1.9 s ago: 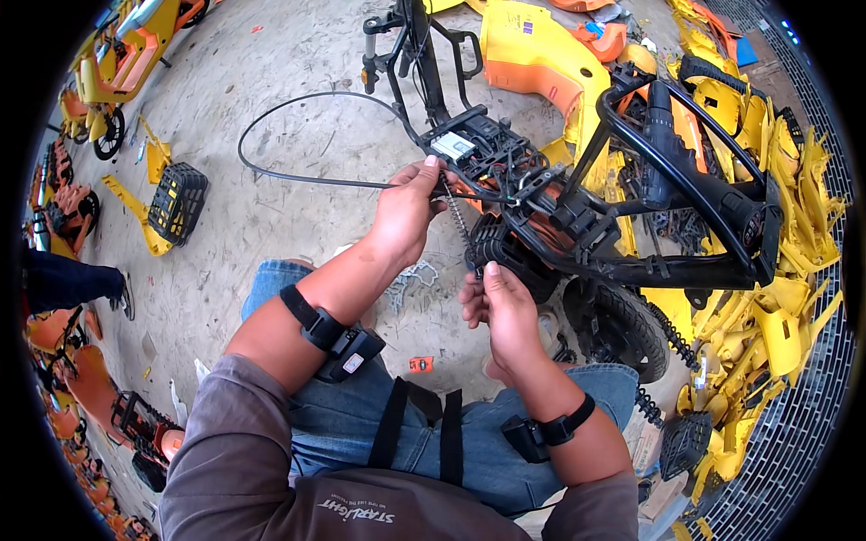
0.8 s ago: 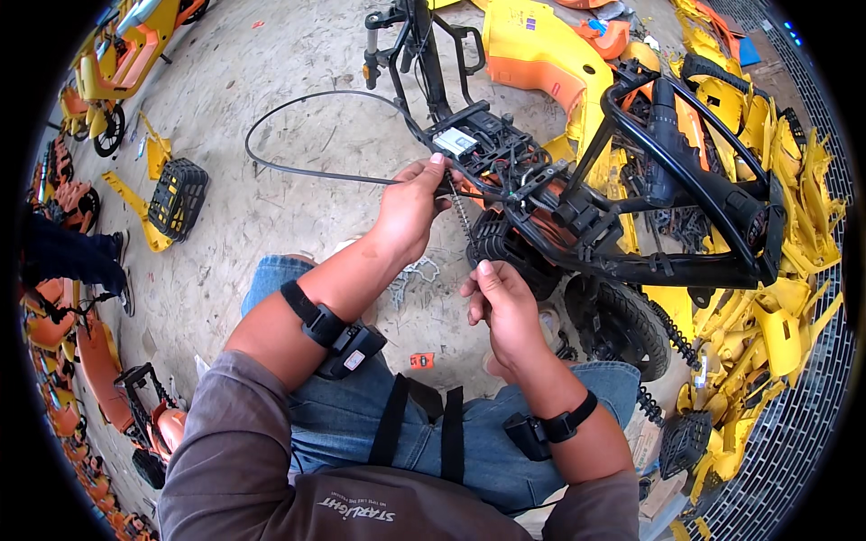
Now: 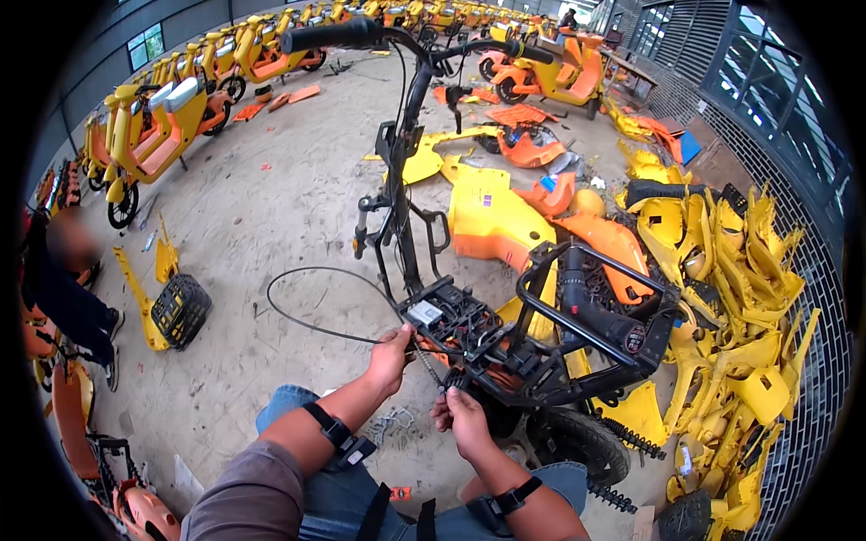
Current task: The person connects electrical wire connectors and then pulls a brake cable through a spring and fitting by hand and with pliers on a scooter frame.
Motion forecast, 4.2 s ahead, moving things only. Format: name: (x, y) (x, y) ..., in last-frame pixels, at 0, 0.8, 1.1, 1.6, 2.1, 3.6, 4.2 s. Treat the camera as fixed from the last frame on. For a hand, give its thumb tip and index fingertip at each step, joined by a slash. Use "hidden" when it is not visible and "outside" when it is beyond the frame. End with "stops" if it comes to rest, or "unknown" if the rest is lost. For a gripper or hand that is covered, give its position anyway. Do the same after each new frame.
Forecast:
black brake cable with spring and end fitting: (269, 288) (251, 296) (238, 329) (256, 312) (310, 343) (330, 295) (322, 304)
left hand: (405, 326)/(414, 331) (389, 353)/(395, 359) (382, 344)/(388, 349) (409, 336)/(420, 346) (423, 344)/(434, 351) (427, 313)/(436, 318) (427, 324)/(435, 328)
right hand: (447, 391)/(439, 400) (429, 414)/(433, 408) (434, 390)/(428, 398) (446, 411)/(457, 394) (496, 381)/(488, 385) (470, 372)/(481, 361) (465, 380)/(473, 381)

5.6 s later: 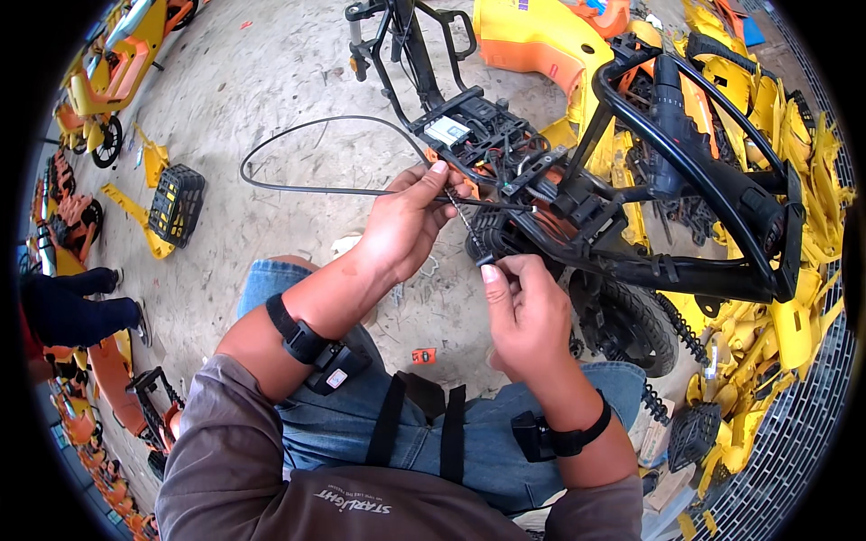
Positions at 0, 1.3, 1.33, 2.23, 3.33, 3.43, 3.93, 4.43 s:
black brake cable with spring and end fitting: (245, 162) (235, 159) (236, 159) (237, 155) (208, 99) (213, 81) (485, 106) (430, 133)
left hand: (439, 165)/(452, 169) (437, 164)/(447, 167) (436, 164)/(446, 167) (437, 165)/(448, 169) (427, 152)/(445, 143) (438, 157)/(454, 146) (372, 142)/(364, 133) (257, 119)/(281, 94)
right hand: (493, 268)/(505, 277) (471, 280)/(488, 276) (472, 279)/(487, 277) (489, 265)/(491, 274) (479, 280)/(472, 288) (492, 271)/(479, 283) (616, 245)/(596, 262) (619, 270)/(602, 294)

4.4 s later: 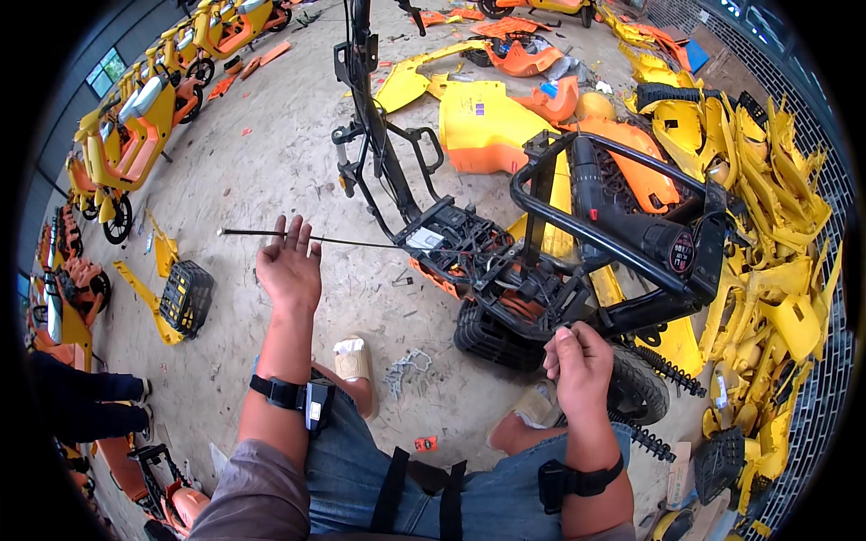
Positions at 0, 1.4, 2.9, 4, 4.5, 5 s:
black brake cable with spring and end fitting: (399, 248) (432, 204) (427, 193) (392, 206) (387, 202) (383, 205)
left hand: (269, 235)/(286, 214) (404, 275)/(410, 263) (446, 292)/(457, 298) (439, 279)/(445, 280) (430, 271)/(438, 264) (426, 271)/(433, 264)
right hand: (562, 329)/(553, 352) (540, 337)/(523, 351) (452, 369)/(469, 377) (487, 344)/(468, 372) (469, 344)/(479, 343) (486, 329)/(467, 351)

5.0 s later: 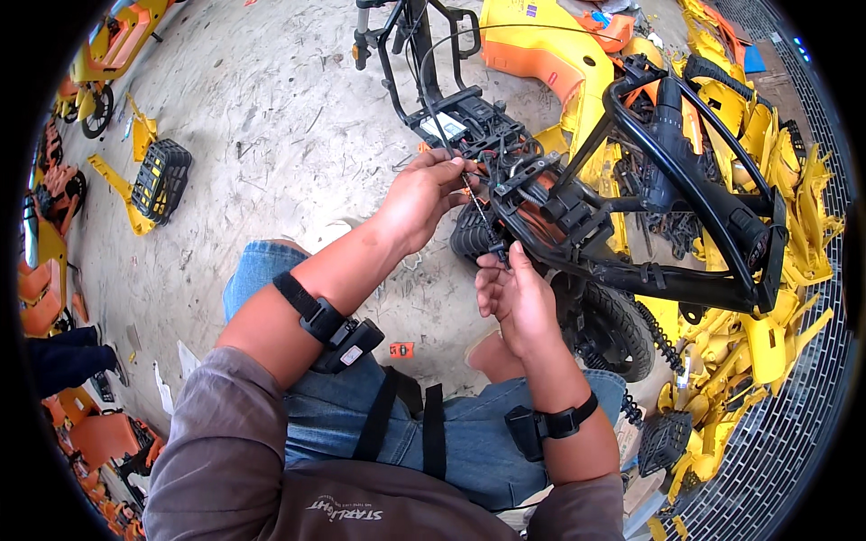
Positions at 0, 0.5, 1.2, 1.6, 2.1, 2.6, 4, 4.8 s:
black brake cable with spring and end fitting: (419, 73) (422, 69) (422, 64) (420, 64) (420, 64) (420, 64) (459, 96) (450, 97)
left hand: (457, 161)/(464, 155) (462, 161)/(468, 157) (463, 161)/(468, 154) (461, 161)/(466, 155) (462, 161)/(465, 155) (463, 159)/(466, 153) (508, 235)/(520, 217) (506, 242)/(521, 216)
right hand: (516, 246)/(486, 266) (513, 253)/(490, 270) (521, 251)/(495, 274) (505, 251)/(494, 260) (508, 251)/(488, 268) (510, 248)/(488, 265) (510, 254)/(524, 251) (538, 238)/(507, 257)

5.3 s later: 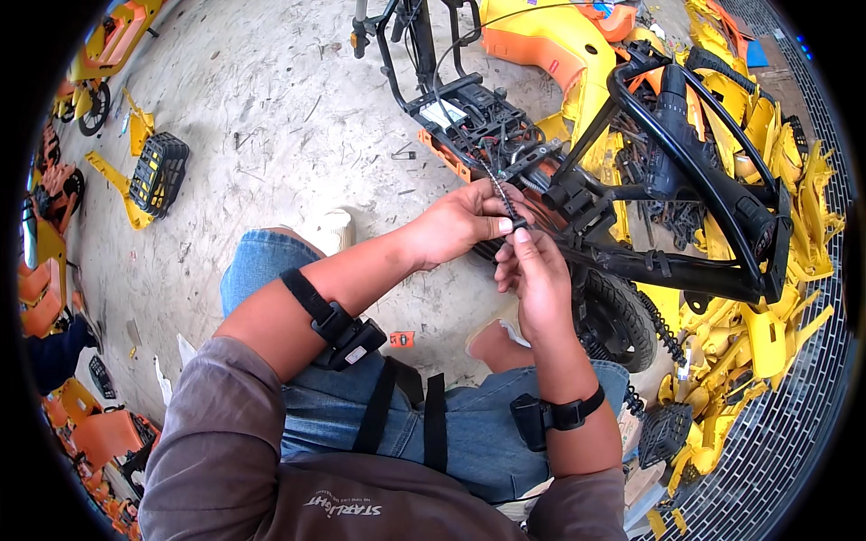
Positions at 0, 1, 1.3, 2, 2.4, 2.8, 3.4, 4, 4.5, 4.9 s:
left hand: (510, 224)/(525, 198) (510, 227)/(526, 206) (512, 223)/(526, 201) (511, 225)/(524, 201) (521, 241)/(540, 235) (519, 234)/(536, 229) stops

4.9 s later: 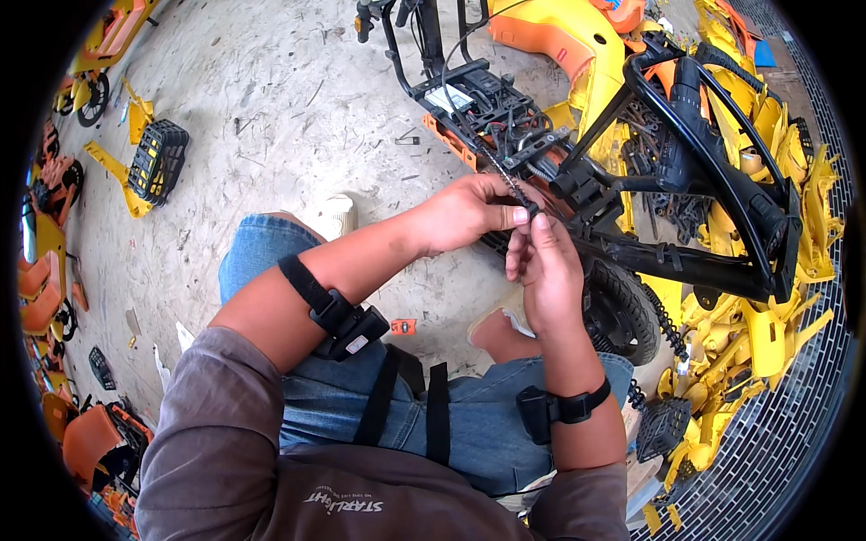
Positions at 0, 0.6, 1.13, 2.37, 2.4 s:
black brake cable with spring and end fitting: (445, 69) (445, 70) (447, 68) (474, 79) (479, 80)
left hand: (526, 217)/(544, 217) (527, 218)/(542, 216) (530, 220)/(546, 218) (495, 193)/(497, 188) (490, 189)/(492, 185)
right hand: (552, 215)/(523, 231) (547, 217)/(520, 229) (554, 217)/(524, 232) (522, 203)/(515, 213) (515, 203)/(516, 210)

